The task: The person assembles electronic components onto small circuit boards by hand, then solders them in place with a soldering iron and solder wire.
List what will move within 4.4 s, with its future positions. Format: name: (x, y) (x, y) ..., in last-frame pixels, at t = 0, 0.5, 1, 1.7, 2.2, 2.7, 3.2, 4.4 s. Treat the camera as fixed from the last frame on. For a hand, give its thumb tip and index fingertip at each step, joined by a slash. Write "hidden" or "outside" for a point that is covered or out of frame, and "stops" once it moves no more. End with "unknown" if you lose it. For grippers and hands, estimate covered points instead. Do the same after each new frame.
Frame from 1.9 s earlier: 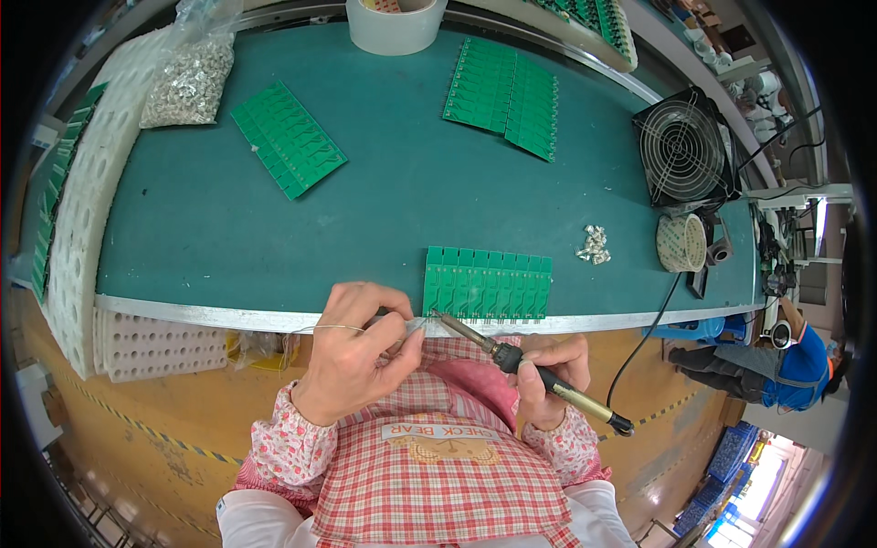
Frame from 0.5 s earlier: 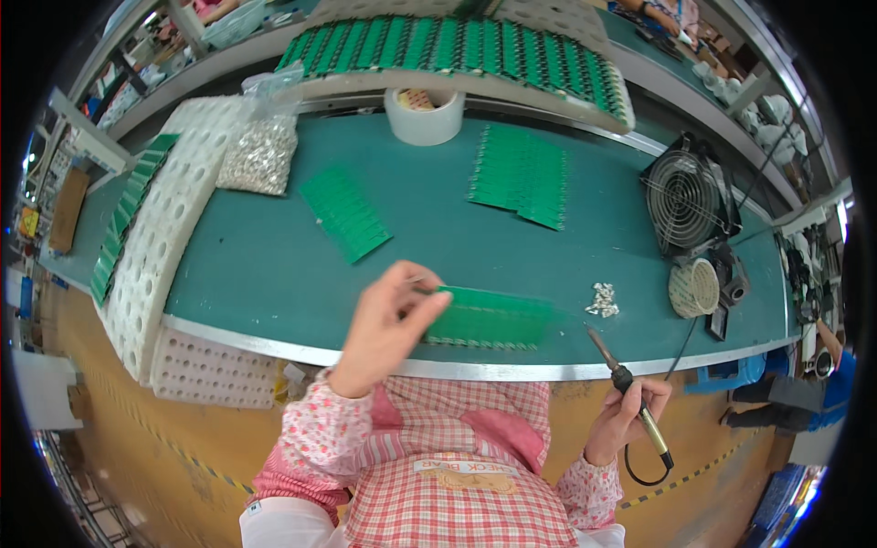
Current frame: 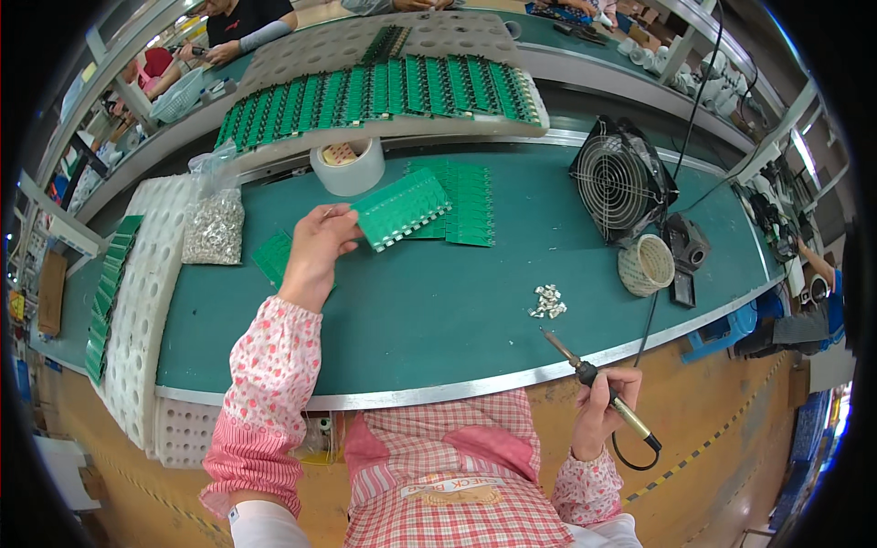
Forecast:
soldering iron: (600, 388) (674, 361) (726, 292) (704, 268) stops
solder wire: hidden hidden hidden hidden hidden (359, 347) hidden (401, 259)
green circuit board panel: (401, 210) (419, 202) stops
green circuit board panel: (274, 258) (274, 258) (337, 294) (412, 296) (403, 240) (414, 311) (427, 285) (413, 275)
small metal connector: hidden hidden hidden hidden hidden (455, 327) (475, 323) (455, 274)
left hand: (350, 210)/(348, 207) (259, 236)/(251, 247) (325, 268)/(312, 253) (396, 291)/(388, 270) (388, 269)/(383, 246) (397, 348)/(423, 338) (367, 258)/(396, 257) (444, 296)/(441, 281)
right hand: (601, 377)/(607, 374) (680, 349)/(675, 354) (720, 276)/(722, 278) (549, 324)/(553, 305) (529, 301)/(533, 297) (456, 327)/(447, 328) (472, 330)/(473, 316) (462, 275)/(461, 258)

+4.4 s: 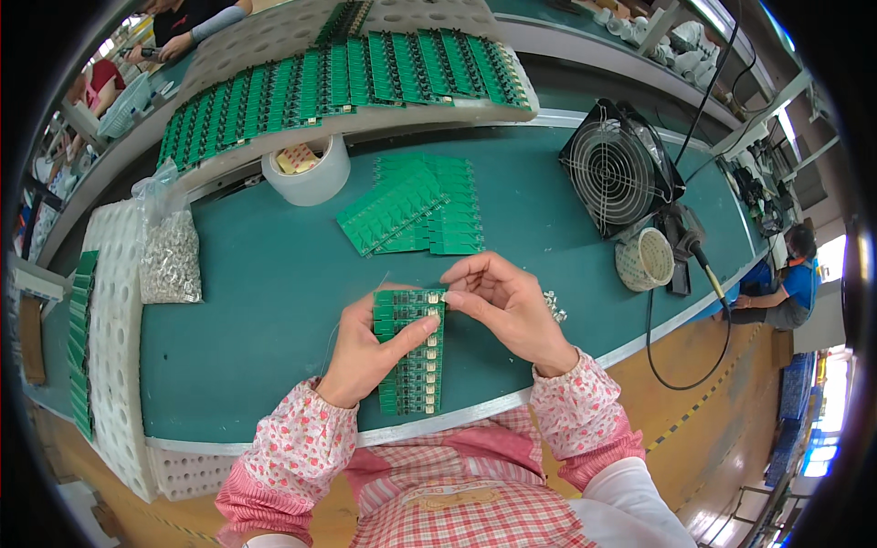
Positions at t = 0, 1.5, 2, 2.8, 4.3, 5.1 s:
solder wire: (380, 284) (391, 280) (366, 271) (379, 269) (432, 315) (365, 332)
green circuit board panel: (410, 351) (404, 356) (402, 342) (414, 337) (410, 369) (403, 354)
left hand: (434, 323)/(428, 303) (442, 330)/(430, 318) (416, 315)/(418, 304) (420, 309)/(426, 294) (438, 384)/(444, 359) (436, 364)/(398, 348)
right hand: (453, 298)/(448, 275) (455, 307)/(459, 292) (519, 322)/(525, 302) (510, 306)/(501, 299) (514, 331)/(511, 318) (730, 269)/(714, 252)

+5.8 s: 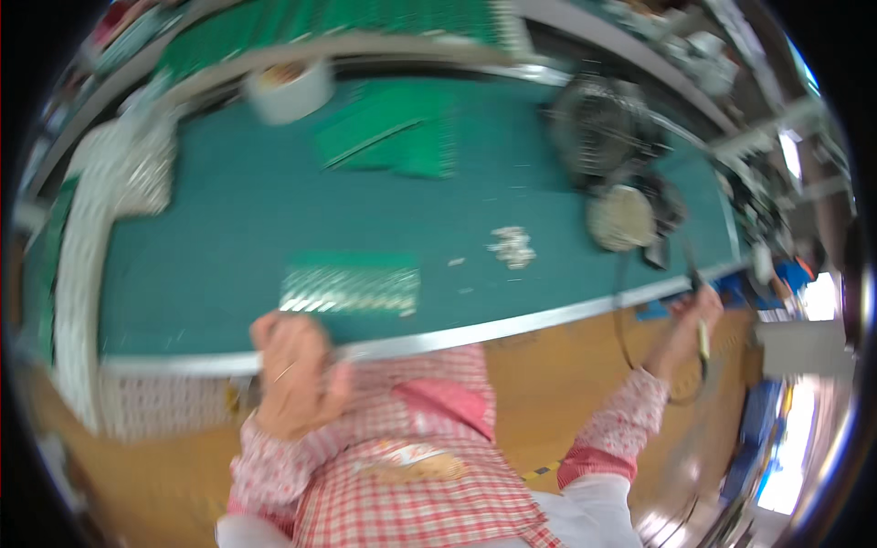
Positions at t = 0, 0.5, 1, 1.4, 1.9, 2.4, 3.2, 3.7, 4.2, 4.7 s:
soldering iron: (699, 304) (672, 240) (675, 230) stops
solder wire: (284, 373) (255, 281) (271, 236) (270, 238) (269, 240) (271, 240) (274, 237) (276, 233) (274, 235) (270, 203)
green circuit board panel: (349, 285) (333, 295) (332, 288) (357, 248) (361, 246) (359, 252) (357, 258) (354, 264) (352, 264) (389, 260)
small metal connector: hidden hidden hidden hidden (455, 239) (430, 237) (379, 197) (373, 199) (373, 201) hidden
left hand: (345, 363)/(321, 357) (335, 309)/(318, 275) (349, 310)/(331, 249) (371, 237)/(374, 222) (372, 224)/(371, 215) (372, 230)/(370, 222) (375, 240)/(374, 212) (377, 247)/(373, 215) (375, 243)/(372, 219) (352, 227)/(335, 190)
right hand: (708, 289)/(700, 287) (669, 226)/(665, 221) (481, 285)/(489, 265) (458, 269)/(467, 265) (462, 246)/(465, 232) (437, 229)/(422, 234) (387, 194)/(378, 200) (381, 197)/(383, 200) (382, 198)/(382, 200) (403, 265)/(408, 248)

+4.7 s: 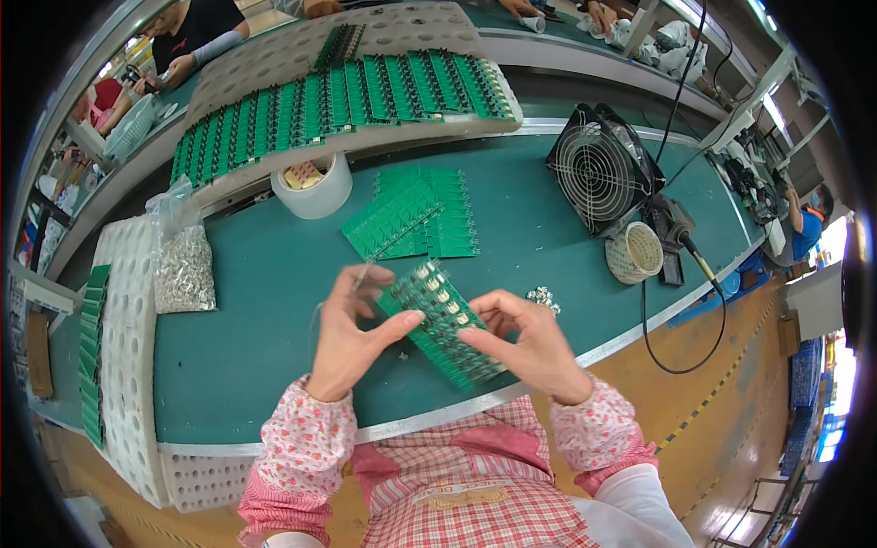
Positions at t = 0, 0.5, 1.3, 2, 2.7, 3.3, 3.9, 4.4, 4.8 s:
soldering iron: (693, 251) (693, 251) (693, 251) (568, 388) (514, 398) (508, 375) (514, 362) (545, 356) (516, 348)
solder wire: (336, 295) (368, 327) (348, 360) (340, 360) (343, 363) (342, 362) (343, 361) (337, 353) (340, 352)
green circuit board panel: (444, 326) (463, 354) (454, 349) (450, 355) (451, 355) (449, 355) stops
left hand: (415, 309)/(392, 276) (418, 354)/(410, 344) (403, 371)/(395, 360) (407, 387)/(390, 374) (408, 390)/(391, 378) (405, 390)/(393, 375) (406, 390)/(390, 376) (408, 385)/(390, 368) (405, 373)/(389, 353)
right hand: (464, 336)/(465, 319) (488, 368)/(487, 351) (713, 247)/(696, 240) (542, 387)/(563, 371) (491, 401)/(506, 384) (486, 366)/(504, 363) (491, 348)/(505, 355) (507, 363)/(520, 346) (490, 364)/(496, 341)

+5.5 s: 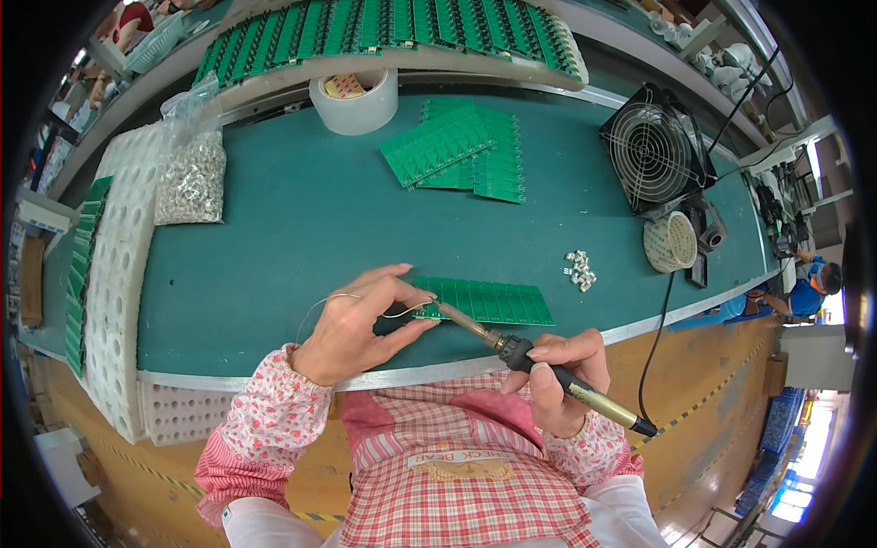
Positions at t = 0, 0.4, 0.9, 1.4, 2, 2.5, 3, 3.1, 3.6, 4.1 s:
soldering iron: (540, 366) (540, 367) (545, 350) (547, 333) (559, 340) (585, 312) (582, 309) (592, 316) (732, 287) (723, 257)
solder wire: (356, 297) (354, 298) (355, 303) (354, 308) (354, 317) (357, 307) (377, 261) (398, 258) hidden hidden
green circuit board panel: (481, 301) (480, 303) (479, 302) (478, 302) (478, 303) (484, 301) (486, 280) (476, 276) (428, 278) (446, 281)
left hand: (429, 321)/(422, 299) (427, 321)/(421, 299) (430, 324)/(415, 311) (428, 327)/(418, 313) (429, 332)/(422, 316) (423, 318)/(414, 312) (439, 292)/(425, 269) (439, 287)/(425, 268) (391, 265)/(376, 251) (422, 291)/(423, 265)
right hand: (527, 371)/(540, 348) (530, 374)/(543, 351) (534, 342)/(543, 338) (541, 316)/(546, 322) (559, 324)/(560, 327) (547, 326)/(572, 297) (548, 304)/(567, 280) (564, 306)/(582, 285) (733, 279)/(730, 281) (695, 294)/(690, 284)

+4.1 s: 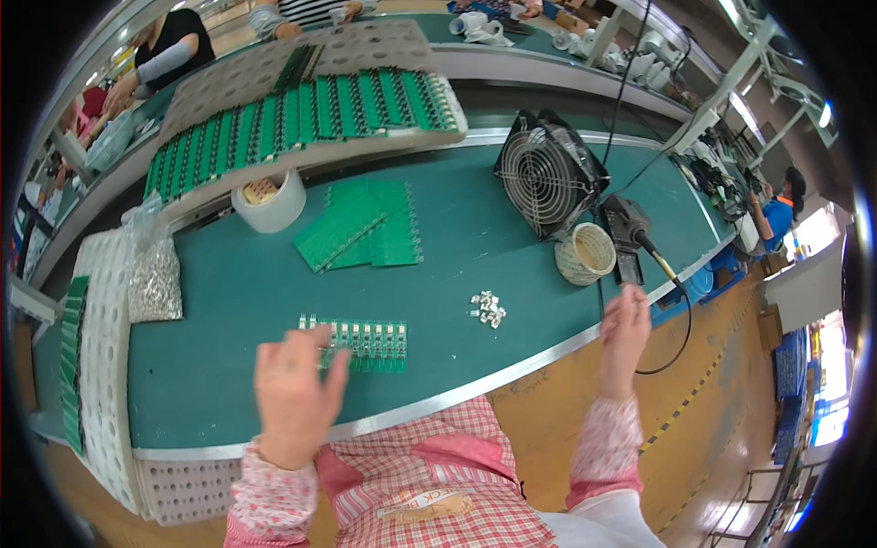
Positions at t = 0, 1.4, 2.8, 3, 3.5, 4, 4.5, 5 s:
solder wire: hidden (299, 259) (334, 253) (332, 254) (343, 256) (328, 253) (331, 260) (326, 263)
green circuit board panel: (352, 345) (359, 318) (375, 335) (374, 337) (376, 344) (368, 331) stops
small metal connector: hidden (468, 300) (405, 310) (401, 312) (399, 315) hidden hidden hidden
small metal connector: hidden hidden hidden hidden hidden hidden (475, 292) (423, 307)
left hand: (337, 357)/(329, 336) (350, 297)/(346, 279) (375, 319)/(377, 296) (384, 324)/(379, 296) (392, 326)/(386, 309) (378, 316)/(374, 297) stops
right hand: (622, 293)/(617, 285) (478, 308)/(484, 294) (414, 311)/(412, 300) (407, 316)/(407, 304) (405, 319)/(413, 302) (499, 296)/(504, 286) (482, 291)/(488, 286) (429, 311)/(425, 294)

